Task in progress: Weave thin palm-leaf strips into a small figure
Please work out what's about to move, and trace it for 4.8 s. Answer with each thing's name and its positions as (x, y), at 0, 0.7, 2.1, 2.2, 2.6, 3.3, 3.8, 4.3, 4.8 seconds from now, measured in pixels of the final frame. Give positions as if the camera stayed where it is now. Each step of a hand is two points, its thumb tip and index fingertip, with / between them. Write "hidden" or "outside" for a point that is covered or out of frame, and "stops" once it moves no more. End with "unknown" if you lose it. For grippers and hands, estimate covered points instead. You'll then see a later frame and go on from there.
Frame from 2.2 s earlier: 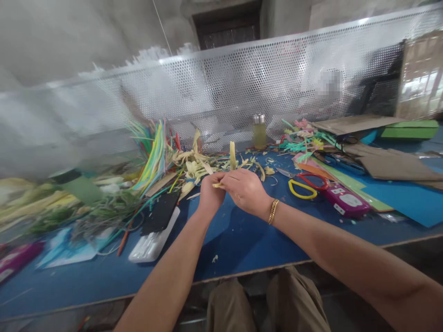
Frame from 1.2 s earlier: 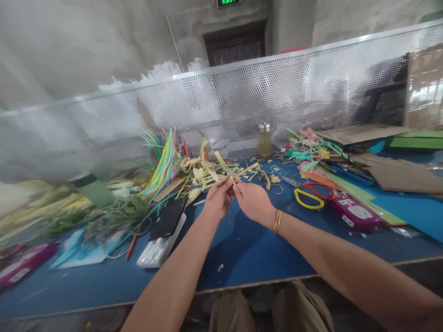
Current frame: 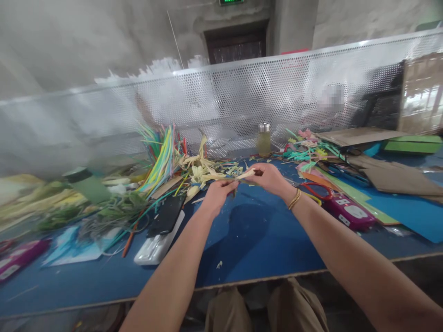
left hand: (241, 183)/(240, 185) (246, 188)/(245, 188) (240, 181)/(238, 189) (241, 181)/(240, 188) (240, 180)/(242, 183) (237, 177)/(242, 182) (232, 177)/(231, 177) (233, 177)/(231, 178) (238, 181)/(237, 186)
right hand: (245, 180)/(244, 178) (242, 176)/(247, 182) (241, 180)/(241, 186) (240, 179)/(241, 185) (239, 177)/(240, 179) (242, 172)/(246, 178) (241, 180)/(238, 173) (239, 180)/(236, 183) (239, 179)/(241, 175)

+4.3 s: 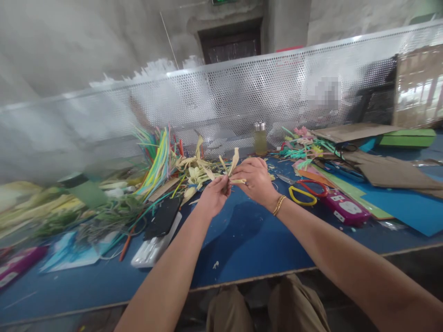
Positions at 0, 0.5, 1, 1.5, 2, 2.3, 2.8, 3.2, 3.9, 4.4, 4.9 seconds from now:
partly woven pale palm-leaf figure: (230, 176) (234, 171) (237, 173) (235, 174) (233, 174) (235, 174) (240, 175) (239, 176) (240, 176) (229, 172) (229, 174)
left hand: (228, 177)/(226, 178) (233, 181)/(232, 186) (239, 185)/(240, 189) (239, 184)/(241, 186) (238, 181)/(238, 191) (240, 182)/(239, 191) (240, 183)/(243, 186) (243, 184)/(242, 190) (242, 183)/(244, 187) (232, 179)/(233, 174) (231, 178)/(231, 178)
right hand: (234, 180)/(231, 183) (234, 179)/(236, 175) (237, 181)/(238, 182) (236, 178)/(240, 180) (237, 177)/(239, 180) (236, 176)/(241, 179) (238, 176)/(241, 176) (239, 166)/(242, 173) (240, 164)/(243, 169) (241, 178)/(239, 170) (237, 182)/(233, 178)

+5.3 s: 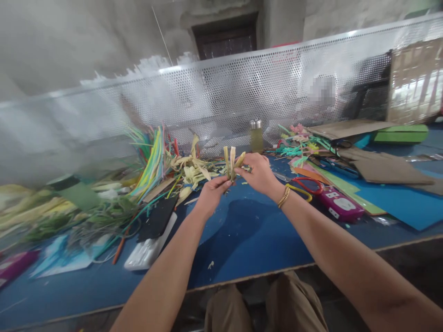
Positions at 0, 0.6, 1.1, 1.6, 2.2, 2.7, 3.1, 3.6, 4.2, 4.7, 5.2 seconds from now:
partly woven pale palm-leaf figure: (231, 172) (231, 173) (231, 176) (235, 187) (233, 190) (238, 184) (243, 167) (229, 173) (232, 175) (230, 175) (226, 177)
left hand: (233, 183)/(235, 180) (234, 183)/(237, 188) (230, 178)/(237, 183) (230, 180)/(234, 190) (219, 190)/(225, 185) unknown
right hand: (235, 170)/(237, 171) (235, 174)/(240, 174) (238, 172)/(240, 173) (238, 174)/(238, 179) (243, 189)/(241, 187) (251, 179)/(247, 181) (252, 170)/(248, 171) (250, 155)/(243, 167) (232, 176)/(237, 185) (229, 183)/(229, 184) (233, 173)/(242, 152)

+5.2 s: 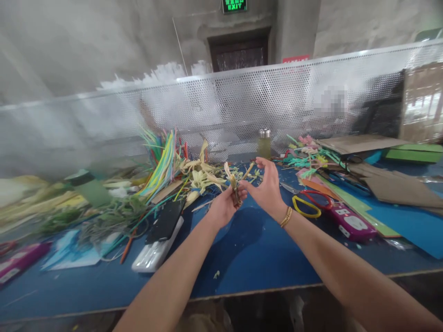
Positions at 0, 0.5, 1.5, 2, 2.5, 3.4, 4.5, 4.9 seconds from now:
left hand: (233, 187)/(241, 189) (232, 187)/(241, 189) (238, 186)/(237, 186) (240, 188)/(236, 184) (237, 187)/(230, 190) (236, 185)/(236, 189) stops
right hand: (242, 182)/(252, 162) (244, 181)/(243, 186) (235, 195)/(237, 195) (240, 189)/(241, 193) (236, 193)/(237, 199) (237, 190)/(235, 194) (236, 192)/(236, 195) (242, 183)/(242, 175)

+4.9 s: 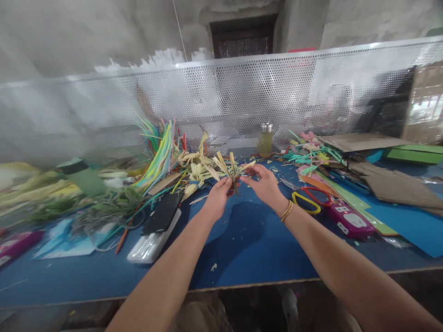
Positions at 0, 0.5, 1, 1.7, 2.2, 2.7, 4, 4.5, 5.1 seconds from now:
partly woven pale palm-leaf figure: (234, 174) (231, 174) (226, 169) (231, 172) (232, 174) (234, 173) (234, 171) (234, 170) (238, 175)
left hand: (234, 178)/(237, 180) (229, 177)/(226, 175) (225, 175)/(220, 174) (230, 178)/(226, 174) (232, 180)/(228, 176) (236, 181)/(232, 176) (231, 178)/(229, 175) (231, 177)/(230, 176) (235, 180)/(235, 180)
right hand: (242, 177)/(242, 169) (235, 185)/(233, 182) (235, 185)/(232, 189) (236, 190)/(234, 185) (237, 183)/(237, 191) (240, 183)/(239, 192) (240, 182)/(239, 185) (241, 180)/(238, 182) (237, 183)/(235, 187)

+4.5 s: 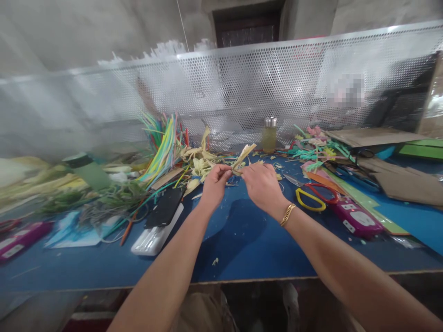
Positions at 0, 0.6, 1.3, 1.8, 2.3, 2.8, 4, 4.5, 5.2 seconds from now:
partly woven pale palm-leaf figure: (236, 165) (240, 170) (238, 171) (240, 173) (241, 172) (241, 173) (240, 169) (236, 171) (236, 170)
left hand: (233, 172)/(232, 171) (237, 175)/(237, 175) (233, 173)/(235, 172) (236, 175)/(239, 171) (238, 177)/(241, 169) (240, 178)/(241, 168) (240, 177)/(238, 168) (238, 175)/(236, 168) (237, 174)/(234, 169)

